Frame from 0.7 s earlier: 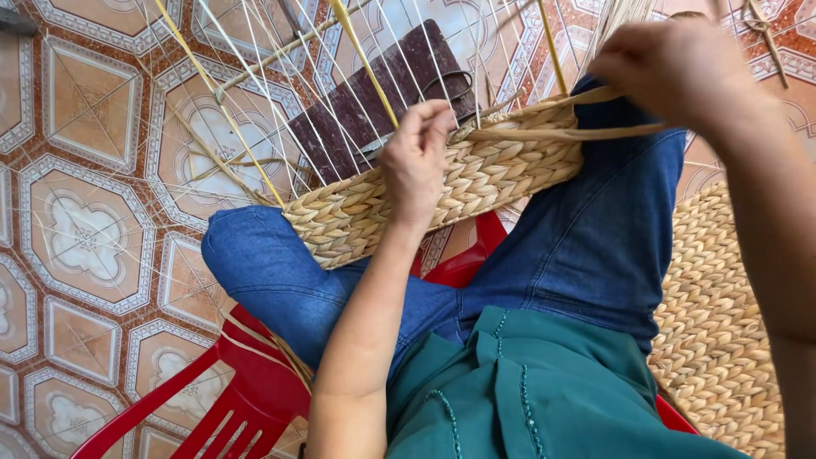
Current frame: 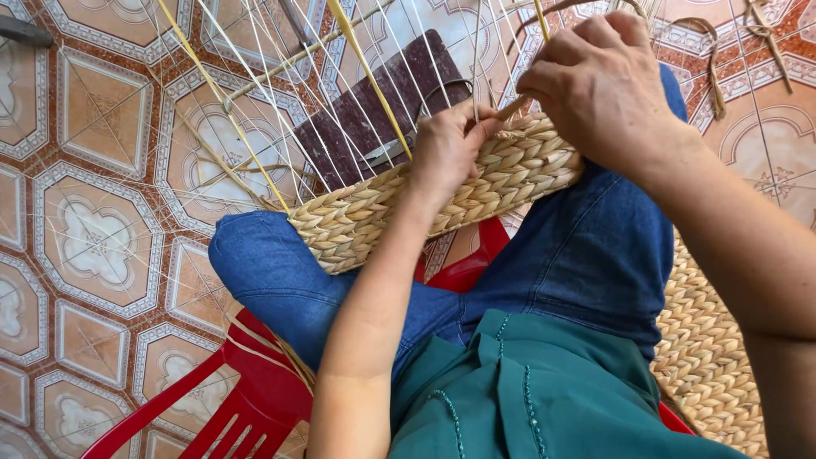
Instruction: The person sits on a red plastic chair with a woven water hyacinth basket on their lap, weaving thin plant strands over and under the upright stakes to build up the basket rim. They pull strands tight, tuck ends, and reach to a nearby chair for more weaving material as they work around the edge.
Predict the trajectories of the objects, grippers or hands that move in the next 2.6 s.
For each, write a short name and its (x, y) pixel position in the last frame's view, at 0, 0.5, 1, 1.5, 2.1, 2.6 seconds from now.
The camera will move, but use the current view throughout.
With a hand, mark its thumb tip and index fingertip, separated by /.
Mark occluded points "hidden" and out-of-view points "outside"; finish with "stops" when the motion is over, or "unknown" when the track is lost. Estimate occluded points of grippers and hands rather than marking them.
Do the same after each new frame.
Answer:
tan water hyacinth strand: (513, 108) (483, 63) (528, 117) (531, 112) (536, 104) (547, 60)
left hand: (503, 124)/(503, 124) (478, 120)/(482, 111) (490, 107)/(498, 104) (498, 103)/(479, 77) (519, 117)/(518, 118) (509, 110)/(505, 106)
right hand: (522, 98)/(520, 86) (510, 82)/(510, 86) (550, 106)/(563, 89) (531, 134)/(536, 109) (543, 106)/(552, 88) (529, 93)/(532, 85)

